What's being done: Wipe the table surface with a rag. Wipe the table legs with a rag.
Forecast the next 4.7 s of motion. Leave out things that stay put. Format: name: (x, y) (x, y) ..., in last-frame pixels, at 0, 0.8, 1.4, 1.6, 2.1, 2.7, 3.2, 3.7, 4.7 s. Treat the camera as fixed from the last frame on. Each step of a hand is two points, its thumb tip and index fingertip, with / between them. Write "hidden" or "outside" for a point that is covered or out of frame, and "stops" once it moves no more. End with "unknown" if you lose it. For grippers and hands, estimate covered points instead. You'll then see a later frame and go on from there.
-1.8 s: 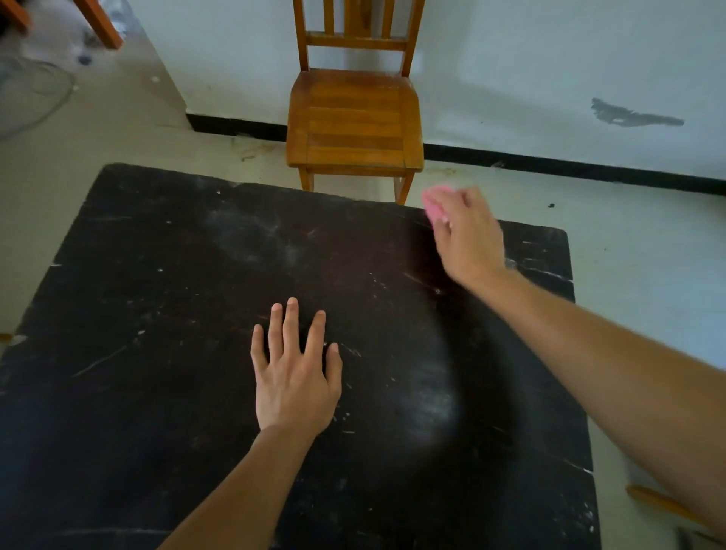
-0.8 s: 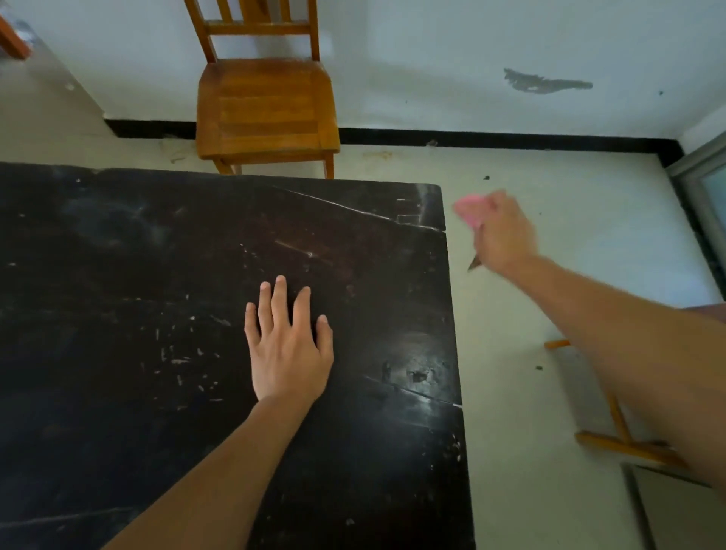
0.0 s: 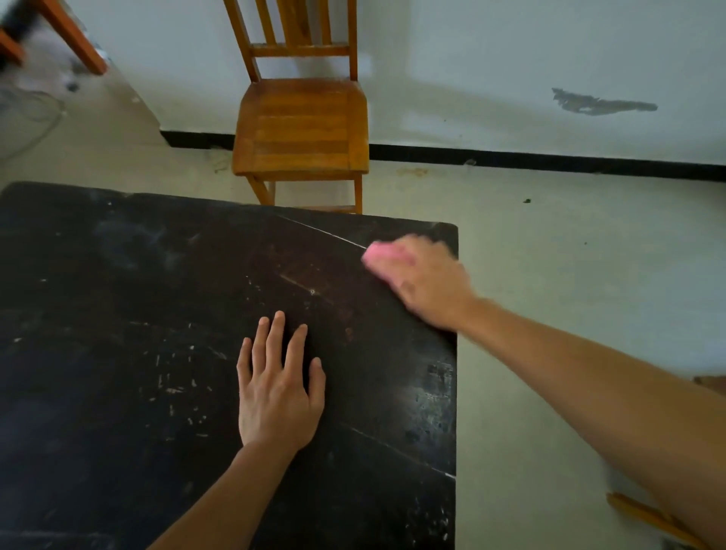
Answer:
pink rag: (385, 255) (515, 298) (344, 518) outside outside outside outside outside outside
left hand: (315, 358)/(298, 329) (312, 359)/(299, 330) (187, 458)/(204, 404) (18, 547)/(53, 471) outside outside outside outside outside
right hand: (387, 268)/(375, 268) (506, 273)/(501, 271) (333, 489)/(347, 443) (205, 547)/(219, 495) outside outside outside outside outside

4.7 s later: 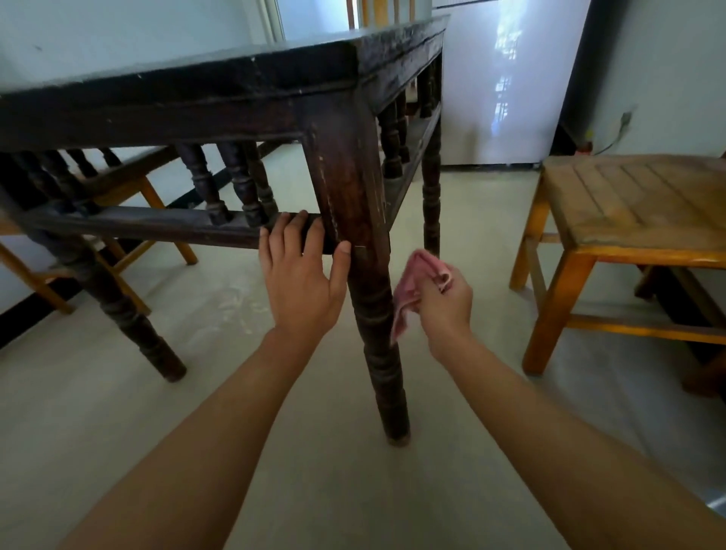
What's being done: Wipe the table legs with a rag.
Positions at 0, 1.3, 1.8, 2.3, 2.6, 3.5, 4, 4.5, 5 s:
pink rag: (415, 286) (384, 377) (394, 382) (401, 400) (406, 374) (424, 361) (406, 384) (406, 403) (402, 446)
left hand: (342, 239)/(320, 223) (351, 309)/(346, 282) (371, 324)/(366, 309) (375, 347)/(374, 320) (376, 366)/(378, 344) (376, 371)/(376, 358) (376, 387)/(388, 353) (386, 387)/(391, 350) (387, 387)/(390, 350)
right hand: (420, 265)/(422, 256) (370, 377)/(365, 361) (392, 386)/(383, 392) (387, 402)/(391, 398) (397, 370)/(401, 373) (420, 346)/(421, 343) (404, 370)/(399, 363) (403, 399)/(402, 393) (396, 441)/(401, 430)

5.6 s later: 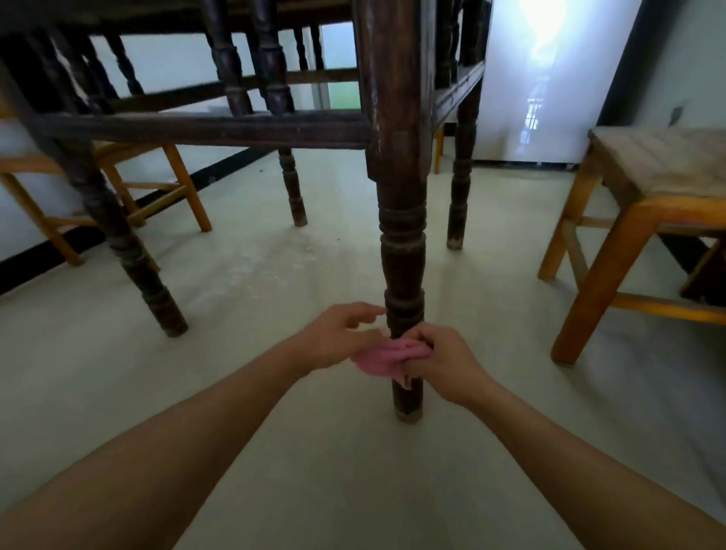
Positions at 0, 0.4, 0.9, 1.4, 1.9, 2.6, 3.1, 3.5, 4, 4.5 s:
pink rag: (391, 357) (363, 271) (375, 276) (377, 218) (394, 253) (360, 208) (414, 250) (404, 283) (356, 241) (384, 270)
left hand: (387, 328)/(388, 308) (357, 261)/(352, 263) (360, 263)/(370, 262) (410, 223)/(369, 182) (401, 260)/(408, 245) (362, 219)/(361, 195) (416, 265)/(429, 232) (410, 281)/(417, 263) (362, 248)/(359, 222) (378, 271)/(382, 252)
right hand: (397, 362)/(398, 350) (406, 262)/(405, 252) (454, 200)/(449, 196) (440, 182)/(434, 183) (437, 184)/(432, 143) (441, 197)/(431, 155) (440, 196)/(429, 161) (440, 181)/(430, 144) (439, 178)/(426, 129) (410, 219)/(393, 179)

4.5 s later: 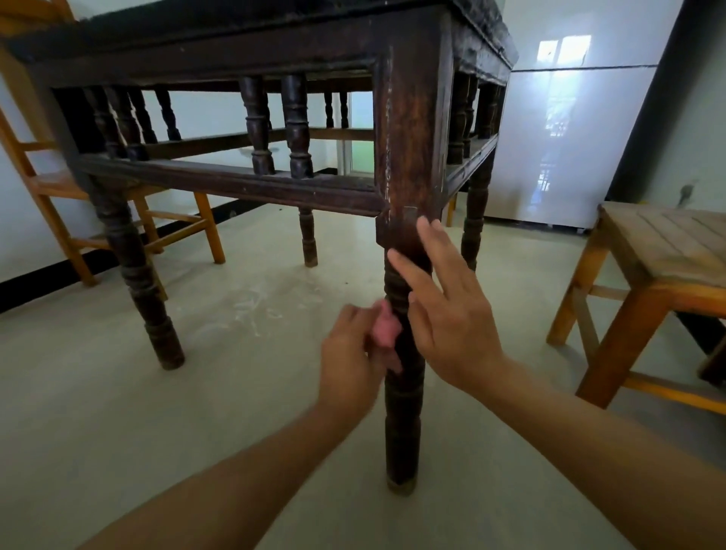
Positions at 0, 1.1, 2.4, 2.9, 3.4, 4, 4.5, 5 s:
pink rag: (386, 332) (364, 380) (386, 519) (361, 486) (360, 465) (400, 524) (266, 444) outside
left hand: (380, 333)/(385, 315) (370, 382)/(369, 378) (384, 500)/(395, 491) (359, 493)/(364, 487) (375, 488)/(369, 468) (382, 549)/(400, 531) (235, 472)/(252, 432) outside
right hand: (414, 287)/(400, 247) (403, 353)/(384, 324) (394, 386)/(384, 374) (388, 382)/(387, 383) (379, 388)/(377, 376) (385, 385)/(383, 381) (329, 405)/(340, 383) outside

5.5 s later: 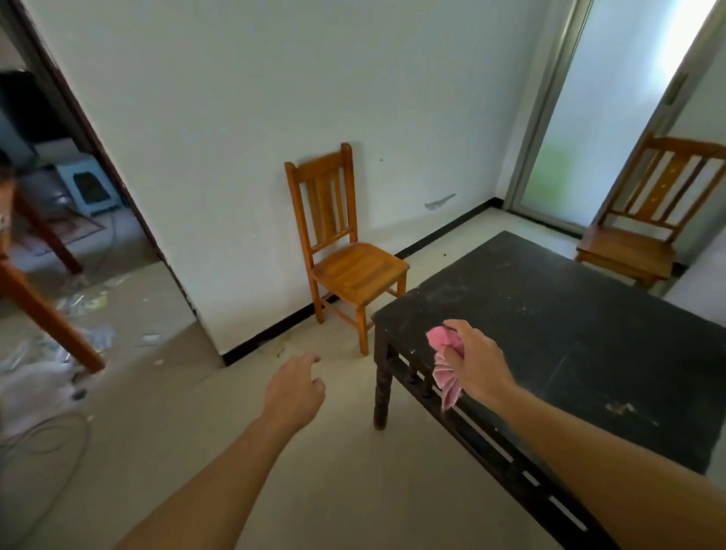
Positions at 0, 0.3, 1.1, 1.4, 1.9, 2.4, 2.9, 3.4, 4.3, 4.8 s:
pink rag: (445, 361) (426, 288) (389, 289) (362, 337) (331, 397) (373, 385) (368, 371) (360, 382) (382, 394) (372, 391)
left hand: (318, 373)/(318, 350) (339, 281)/(339, 268) (355, 258)/(364, 253) (342, 283)/(354, 279) (343, 345)/(357, 340) (375, 348)/(387, 340) (376, 346)/(386, 339) (378, 347)/(385, 339) (372, 364)/(379, 352) (373, 371)/(380, 364)
right hand: (443, 346)/(444, 324) (423, 276)/(421, 262) (389, 285)/(397, 282) (364, 331)/(373, 331) (334, 398)/(338, 390) (379, 379)/(385, 380) (371, 367)/(375, 366) (362, 378)/(366, 375) (384, 391)/(387, 387) (375, 390)/(377, 386)

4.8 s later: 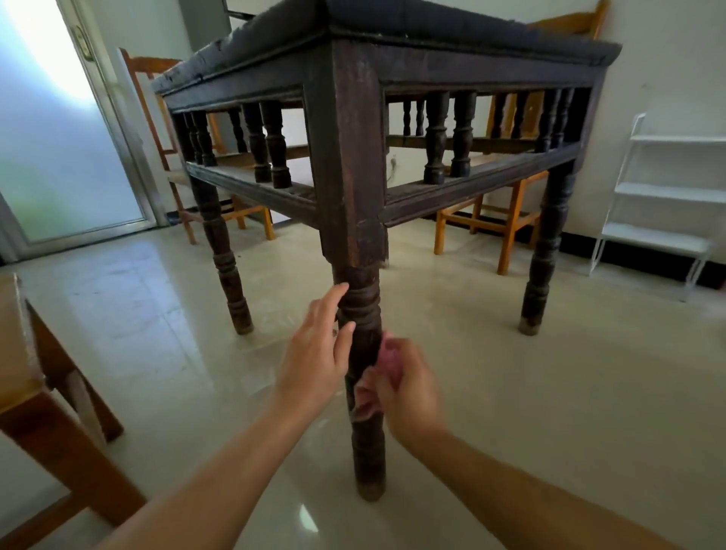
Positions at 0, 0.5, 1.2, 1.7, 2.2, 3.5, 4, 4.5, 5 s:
pink rag: (380, 374) (361, 467) (379, 410) (381, 468) (378, 524) (378, 531) (380, 423) (282, 316) (309, 303)
left hand: (353, 321)/(348, 282) (360, 341)/(369, 300) (357, 384)/(380, 343) (361, 396)/(378, 364) (368, 408)/(380, 367) (362, 415)/(378, 365) (355, 397)/(355, 383) (289, 315)/(274, 307) (300, 304)/(314, 287)
right hand: (377, 370)/(375, 349) (356, 464)/(347, 442) (379, 402)/(381, 391) (367, 473)/(369, 453) (365, 508)/(367, 504) (384, 511)/(378, 506) (389, 437)/(389, 409) (385, 300)/(375, 280) (388, 272)/(382, 217)

